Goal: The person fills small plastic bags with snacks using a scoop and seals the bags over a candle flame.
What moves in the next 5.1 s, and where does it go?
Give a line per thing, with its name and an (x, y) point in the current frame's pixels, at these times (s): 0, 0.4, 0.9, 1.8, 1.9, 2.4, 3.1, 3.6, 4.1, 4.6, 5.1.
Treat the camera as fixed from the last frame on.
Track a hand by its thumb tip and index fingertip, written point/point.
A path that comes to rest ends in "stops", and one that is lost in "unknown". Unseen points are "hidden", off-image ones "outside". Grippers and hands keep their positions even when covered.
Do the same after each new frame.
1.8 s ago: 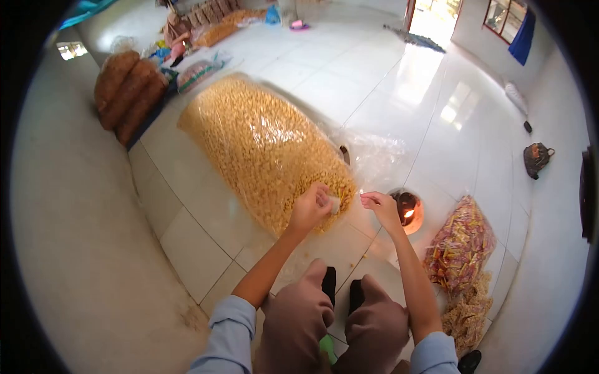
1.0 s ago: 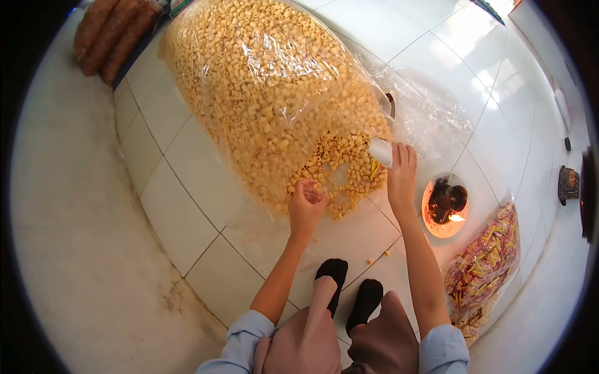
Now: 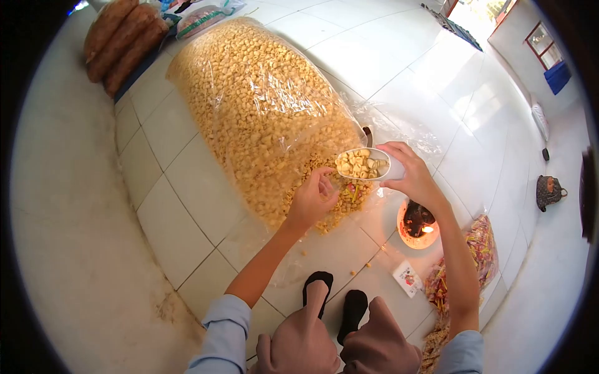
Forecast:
white plastic scoop: (371, 165) (364, 184) (352, 177) (344, 195) (348, 195) (327, 198) (340, 186) (346, 185) (346, 192) (346, 199) (346, 199)
small clear plastic snack bag: (329, 184) (339, 195) (339, 190) (309, 202) (307, 203) (305, 204) (323, 200) (318, 198) (318, 188) (357, 189) (420, 257)
left hand: (336, 195)/(329, 172) (345, 200)/(342, 175) (344, 196)/(333, 171) (318, 201)/(305, 181) (316, 201)/(304, 181) (315, 205)/(302, 184) (329, 206)/(319, 179) (328, 208)/(315, 178) (321, 192)/(316, 172) (345, 176)/(344, 174) (439, 224)/(425, 217)
right hand: (386, 183)/(382, 147) (383, 194)/(368, 167) (379, 181)/(363, 165) (352, 206)/(350, 185) (353, 206)/(353, 184) (330, 210)/(330, 188) (359, 185)/(341, 170) (353, 196)/(351, 175) (326, 197)/(327, 192) (372, 190)/(375, 183) (462, 226)/(455, 214)

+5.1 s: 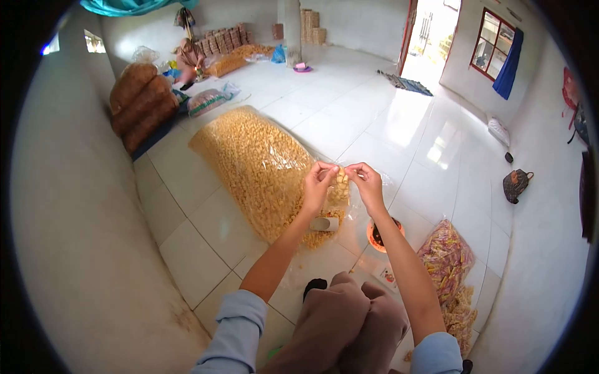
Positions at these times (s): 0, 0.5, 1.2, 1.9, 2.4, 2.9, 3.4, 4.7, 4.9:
small clear plastic snack bag: (340, 187) (357, 186) (412, 220) (453, 252) (420, 273) (432, 262) (443, 241) (438, 249) (434, 252)
red and yellow seasoning sachet: hidden hidden hidden hidden hidden (457, 262) (474, 235) hidden hidden
left hand: (337, 170)/(334, 171) (365, 187)/(363, 175) (413, 233)/(414, 218) (451, 264)/(452, 248) (423, 280)/(420, 268) (436, 271)/(433, 258) (446, 252)/(443, 230) (440, 261)/(442, 237) (438, 258)/(441, 237)
right hand: (347, 170)/(348, 171) (366, 162)/(370, 165) (423, 216)/(430, 205) (471, 257)/(472, 254) (422, 287)/(426, 282) (461, 263)/(462, 262) (482, 237)/(484, 236) (449, 243)/(447, 242) (447, 242)/(449, 239)

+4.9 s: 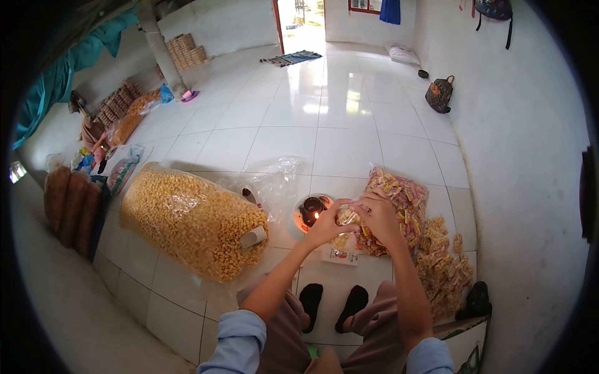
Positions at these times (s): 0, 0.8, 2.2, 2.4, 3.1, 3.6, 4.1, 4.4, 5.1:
white plastic scoop: (253, 237) (253, 237) (253, 237) (253, 237) (253, 237) (249, 238) (243, 245) (236, 217) (244, 221)
small clear plastic snack bag: (346, 225) (348, 223) (319, 218) (287, 222) (198, 233) (223, 254) (225, 258) (230, 248) (229, 246)
left hand: (356, 227)/(350, 202) (359, 226)/(359, 213) (331, 220)/(322, 205) (296, 221)/(288, 206) (207, 233)/(199, 228) (231, 250)/(224, 250) (231, 254)/(223, 255) (236, 246)/(228, 244) (234, 245)/(226, 243)
right hand: (353, 209)/(355, 204) (358, 213)/(358, 205) (324, 205)/(326, 196) (290, 204)/(291, 198) (214, 212)/(215, 212) (258, 239)/(248, 224) (249, 245)/(238, 234) (243, 219)/(231, 204) (249, 225)/(240, 210)

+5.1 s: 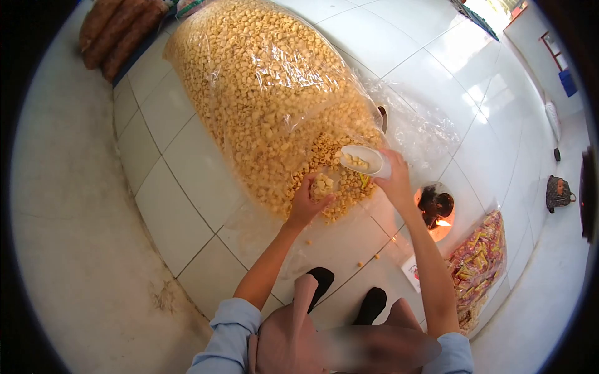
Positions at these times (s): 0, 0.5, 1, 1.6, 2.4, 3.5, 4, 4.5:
white plastic scoop: (365, 162) (353, 170) (343, 176) stops
small clear plastic snack bag: (323, 187) (332, 183) (425, 202) (512, 368) (488, 329) (490, 341) (493, 347) (503, 354)
red and yellow seasoning sachet: hidden hidden hidden hidden hidden (488, 343) (491, 347) (497, 358)
left hand: (334, 195)/(321, 178) (328, 175)/(328, 164) (420, 169)/(416, 166) unknown
right hand: (374, 181)/(380, 152) (337, 178)/(339, 163) (448, 189)/(453, 185) unknown

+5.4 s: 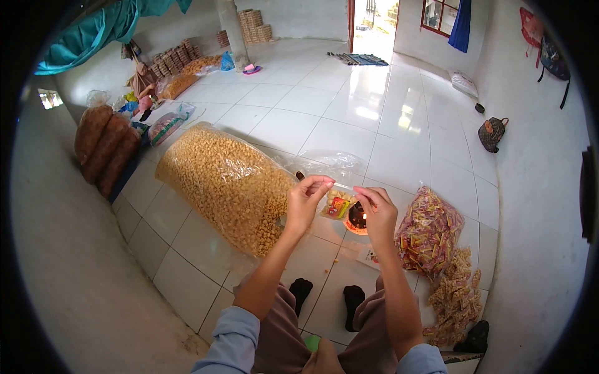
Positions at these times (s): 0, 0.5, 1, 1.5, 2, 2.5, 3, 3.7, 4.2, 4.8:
small clear plastic snack bag: (339, 203) (350, 211) (372, 226) (364, 241) (366, 238) (368, 232) (368, 231) (371, 229) (368, 223) (365, 224)
red and yellow seasoning sachet: (338, 206) (350, 213) (372, 226) (363, 241) (365, 237) (368, 231) (368, 230) (371, 228) hidden hidden
left hand: (329, 183)/(330, 181) (348, 197)/(346, 190) (366, 206)/(365, 208) (358, 229)/(359, 231) (355, 229)/(355, 231) (355, 225)/(356, 227) (355, 224)/(355, 225) (359, 220)/(358, 221) (365, 228)/(365, 223) (359, 226)/(361, 222)
right hand: (357, 196)/(358, 190) (363, 198)/(363, 195) (384, 207)/(381, 208) (370, 229)/(368, 231) (367, 225)/(365, 228) (368, 220)/(367, 222) (367, 220)/(367, 221) (373, 216)/(372, 217) (372, 230)/(373, 223) (370, 226)/(369, 222)

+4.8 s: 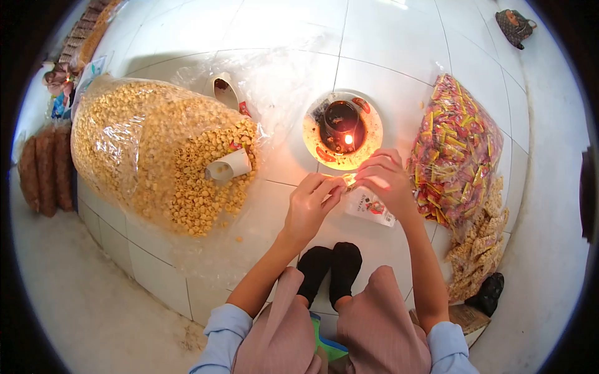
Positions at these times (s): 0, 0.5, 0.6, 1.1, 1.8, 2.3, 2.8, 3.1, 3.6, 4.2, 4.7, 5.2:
small clear plastic snack bag: (350, 181) (351, 188) (350, 186) (353, 181) (357, 169) (362, 169) (355, 170) (356, 198) outside hidden (501, 276) (502, 263)
red and yellow seasoning sachet: hidden (352, 187) (351, 185) (354, 178) (357, 167) (363, 166) (355, 168) (357, 198) outside hidden (505, 273) (502, 264)
left hand: (337, 189)/(339, 181) (338, 165)/(341, 160) (339, 159)/(342, 155) (332, 158)/(335, 157) (334, 150)/(336, 148) (345, 149)/(346, 149) (338, 150)/(339, 148) (328, 173)/(328, 166) unknown
right hand: (361, 183)/(360, 174) (361, 169)/(358, 168) (362, 163)/(359, 162) (364, 156)/(361, 156) (366, 144)/(364, 143) (375, 147)/(374, 147) (369, 147)/(367, 147) (370, 172)/(370, 170) unknown

